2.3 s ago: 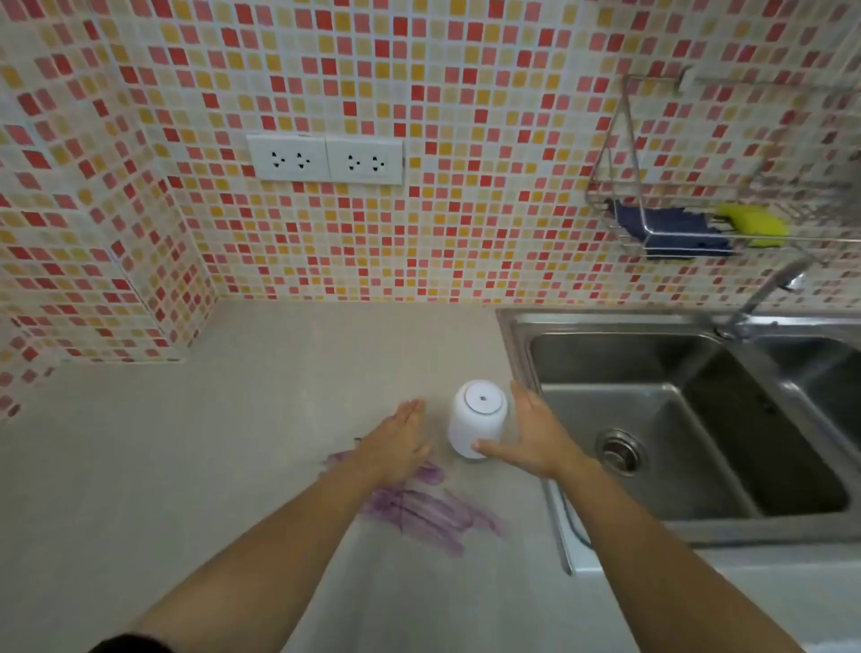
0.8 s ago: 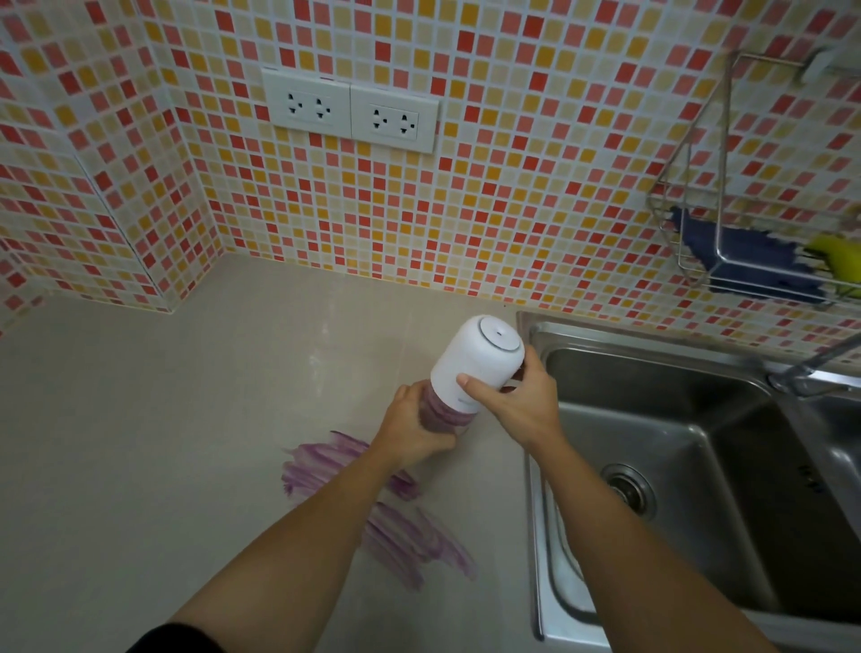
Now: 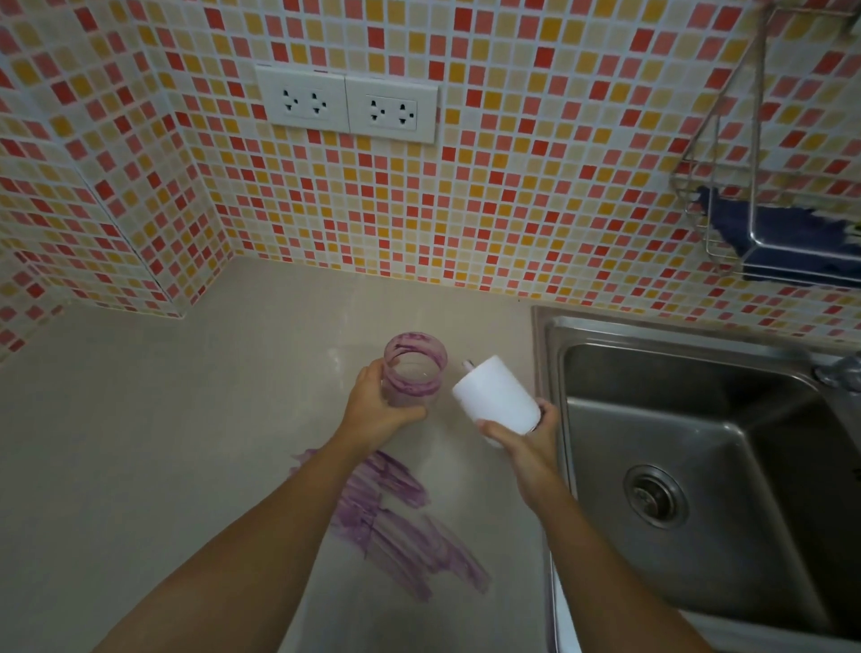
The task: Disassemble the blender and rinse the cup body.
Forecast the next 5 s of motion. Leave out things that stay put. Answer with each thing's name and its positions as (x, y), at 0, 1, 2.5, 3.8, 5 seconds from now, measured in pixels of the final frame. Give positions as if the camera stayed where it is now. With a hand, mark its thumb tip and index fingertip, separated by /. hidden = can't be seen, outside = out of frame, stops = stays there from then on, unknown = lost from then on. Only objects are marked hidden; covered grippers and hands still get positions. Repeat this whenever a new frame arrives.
white blender housing: (496, 397) (481, 405) (504, 418) stops
clear blender cup: (413, 369) (384, 355) (745, 449) (846, 390) (831, 412)
small stick-shaped blender blade: (468, 365) (482, 399) (554, 401) hidden hidden
chrome faucet handle: (838, 378) (838, 378) (838, 378) (852, 383) outside
left hand: (430, 410)/(405, 366) (407, 393)/(377, 341) (741, 474)/(737, 417) outside/(834, 376) (859, 451)/(823, 400)
right hand: (477, 428)/(520, 393) (449, 453)/(498, 395) outside (857, 431)/(846, 370) outside

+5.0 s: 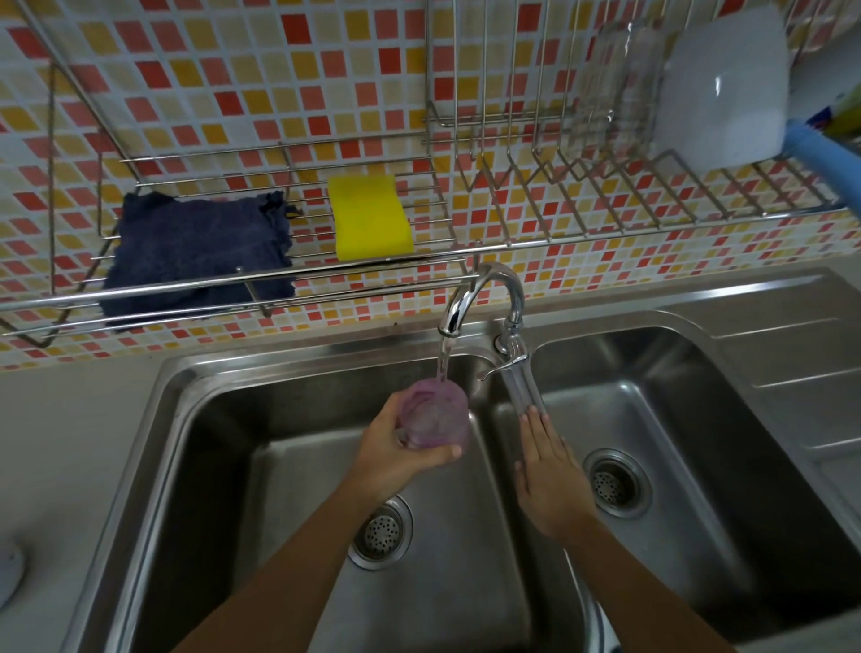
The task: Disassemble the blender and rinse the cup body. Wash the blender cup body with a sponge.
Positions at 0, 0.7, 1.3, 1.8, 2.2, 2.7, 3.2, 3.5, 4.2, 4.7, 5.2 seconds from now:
clear blender cup: (432, 415) (422, 423) (419, 425) (411, 419) (424, 414) (404, 457) (388, 442) (376, 437) (285, 472) (252, 464) (289, 470)
yellow sponge: (370, 217) (370, 217) (370, 217) (370, 217) (370, 217) (370, 217) (370, 217) (370, 217) (354, 202) (270, 262) (345, 492)
left hand: (454, 458)/(431, 400) (446, 468)/(422, 403) (440, 471)/(418, 403) (436, 464)/(410, 399) (447, 464)/(421, 401) (408, 487)/(389, 422) (355, 467)/(387, 409) (366, 464)/(382, 397) (316, 536)/(287, 425) (273, 549)/(246, 415) (325, 533)/(284, 436)
right hand: (522, 460)/(528, 412) (521, 459)/(526, 412) (526, 389)/(524, 353) (496, 377)/(486, 363) (526, 343)/(526, 340) (522, 457)/(533, 415) (528, 464)/(533, 415) (521, 457)/(530, 411) (314, 221)/(369, 145) (276, 312)/(240, 206) (370, 579)/(328, 485)

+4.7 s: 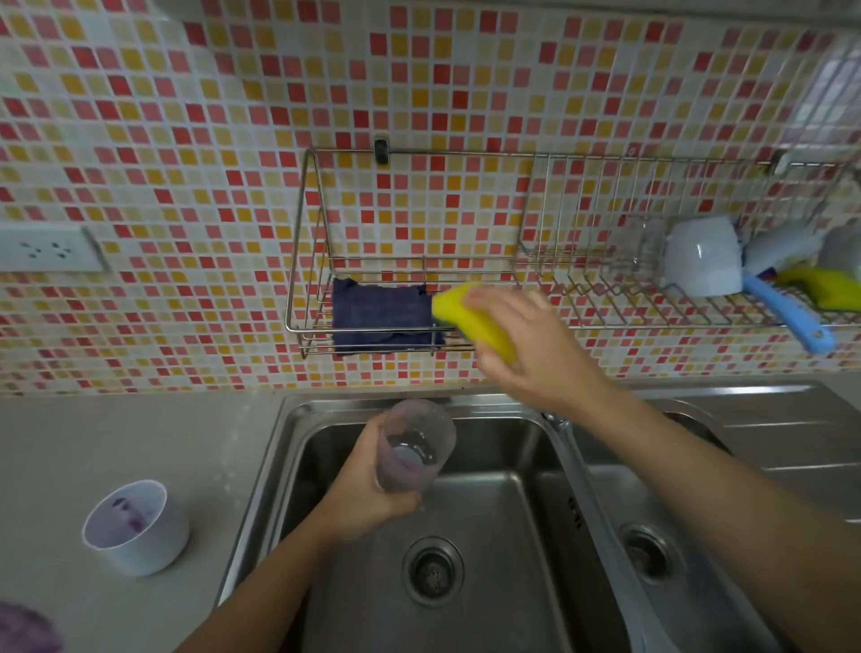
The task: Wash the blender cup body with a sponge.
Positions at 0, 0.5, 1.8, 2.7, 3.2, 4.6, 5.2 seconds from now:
clear blender cup: (414, 446) (435, 453) (469, 456) (479, 464) (471, 465) (491, 479) (495, 472)
yellow sponge: (471, 320) (476, 468) (497, 460) (516, 486) (497, 488) (512, 488) (506, 495)
left hand: (426, 502)/(411, 415) (455, 500)/(435, 430) (481, 508)/(466, 419) (491, 509)/(466, 436) (498, 517)/(467, 426) (497, 525)/(484, 433) (504, 506)/(482, 439)
right hand: (479, 343)/(462, 293) (501, 513)/(469, 458) (525, 478)/(514, 483) (534, 514)/(511, 497) (516, 500)/(491, 498) (542, 500)/(545, 516) (530, 525)/(509, 517)

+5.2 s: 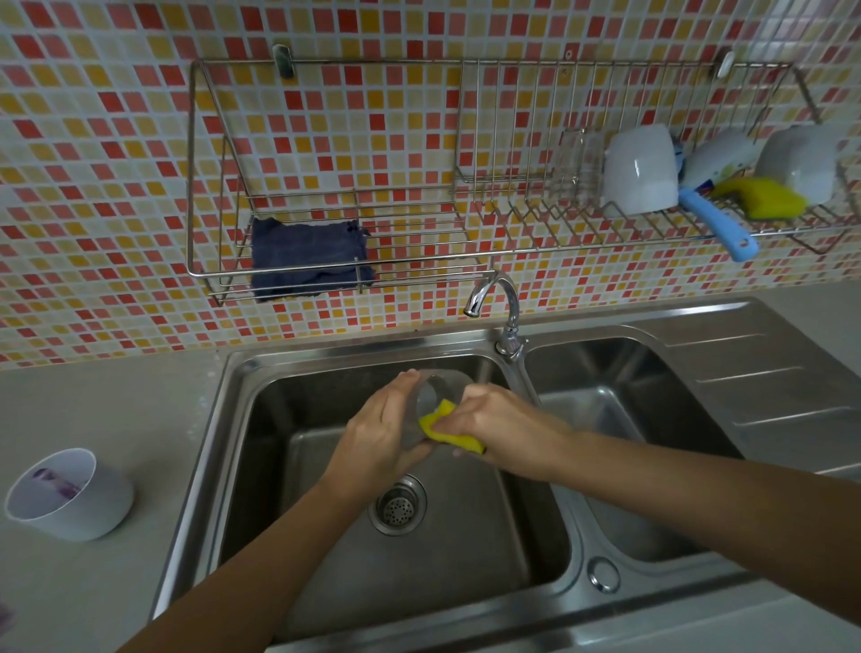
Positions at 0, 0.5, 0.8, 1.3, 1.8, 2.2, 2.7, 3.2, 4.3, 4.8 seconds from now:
clear blender cup: (430, 404) (432, 414) (427, 413) (408, 384) (362, 409) (397, 401) (438, 381) (450, 369) (467, 381) (466, 382)
yellow sponge: (445, 425) (459, 417) (456, 426) (468, 267) (386, 229) (401, 235) stops
left hand: (441, 435)/(417, 373) (440, 448)/(427, 375) (435, 442)/(415, 379) (417, 418)/(384, 352) (376, 450)/(341, 371) (415, 439)/(380, 370) (457, 416)/(424, 361) (467, 400)/(433, 349) (483, 409)/(447, 366) (481, 412)/(452, 368)
right hand: (467, 451)/(447, 445) (473, 421)/(474, 430) (466, 452)/(442, 442) (447, 272)/(451, 224) (372, 241)/(395, 210) (446, 189)/(440, 206) (527, 377)/(533, 341) (497, 392)/(487, 350) (517, 449)/(528, 422) (517, 450)/(528, 418)

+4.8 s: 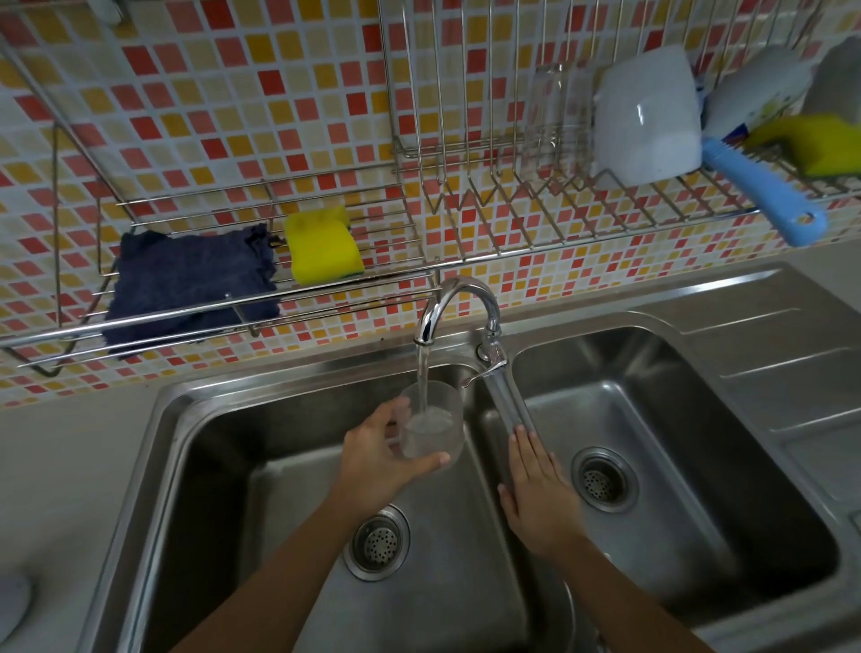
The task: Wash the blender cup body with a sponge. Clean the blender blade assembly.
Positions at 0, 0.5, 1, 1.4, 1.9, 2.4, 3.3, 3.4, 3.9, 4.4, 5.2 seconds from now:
white blender housing: (12, 603) (12, 603) (12, 603) (12, 603) (12, 603) (12, 603) (12, 603) (12, 603) (12, 603) outside outside
clear blender cup: (429, 423) (426, 428) (420, 426) (402, 455) (372, 483) (332, 481) outside outside outside stops
left hand: (450, 462)/(414, 400) (442, 467)/(412, 405) (437, 467)/(406, 407) (420, 490)/(386, 432) (364, 514)/(374, 446) (320, 514)/(322, 447) outside outside outside outside outside
right hand: (505, 486)/(519, 442) (507, 395)/(497, 368) (490, 353)/(486, 354) (506, 446)/(525, 410) (522, 466)/(530, 425) (478, 488)/(498, 446) (10, 642)/(86, 553) (4, 649)/(90, 552) (13, 635)/(75, 545) outside (108, 544)/(90, 461)

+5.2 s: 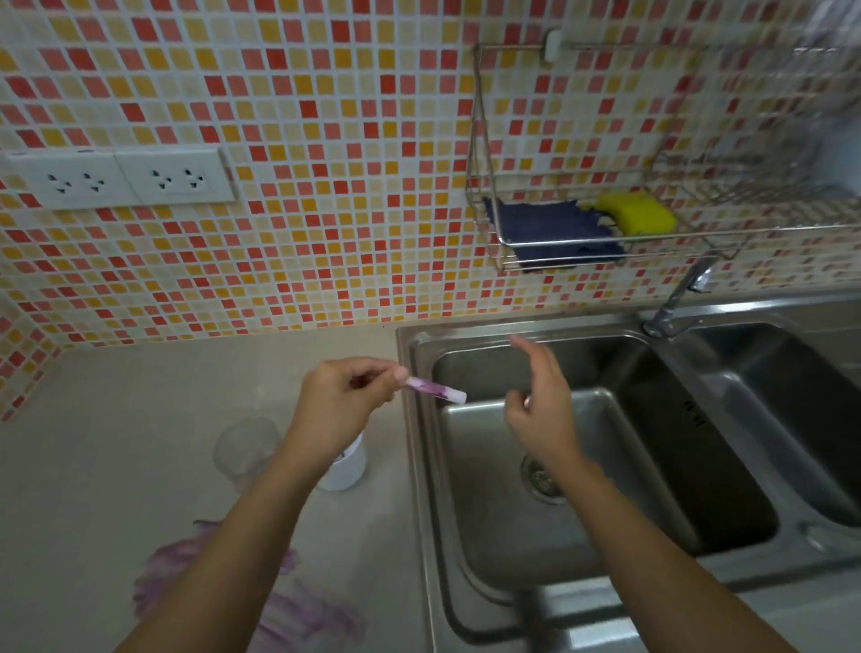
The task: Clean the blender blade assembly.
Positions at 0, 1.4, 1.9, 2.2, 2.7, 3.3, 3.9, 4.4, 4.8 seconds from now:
small stick-shaped blender blade: (435, 389) (654, 355) (660, 371) (678, 374) (697, 384) (708, 386) (732, 386) (722, 371) (685, 366)
yellow sponge: (636, 213) (681, 337) (668, 359) (685, 359) (708, 372) (711, 382) (746, 381) (737, 368) (727, 364)
left hand: (401, 371)/(409, 367) (648, 352)/(659, 359) (659, 369)/(661, 374) (680, 370)/(668, 363) (698, 389)/(693, 376) (723, 382)/(711, 373) (725, 383)/(716, 379) (707, 371)/(707, 370) (678, 360)/(658, 338)
right hand: (515, 393)/(513, 335) (687, 370)/(701, 308) (686, 387)/(694, 329) (693, 389)/(707, 332) (711, 401)/(728, 348) (722, 410)/(743, 358) (738, 409)/(777, 355) (727, 395)/(769, 344) (728, 381)/(758, 343)

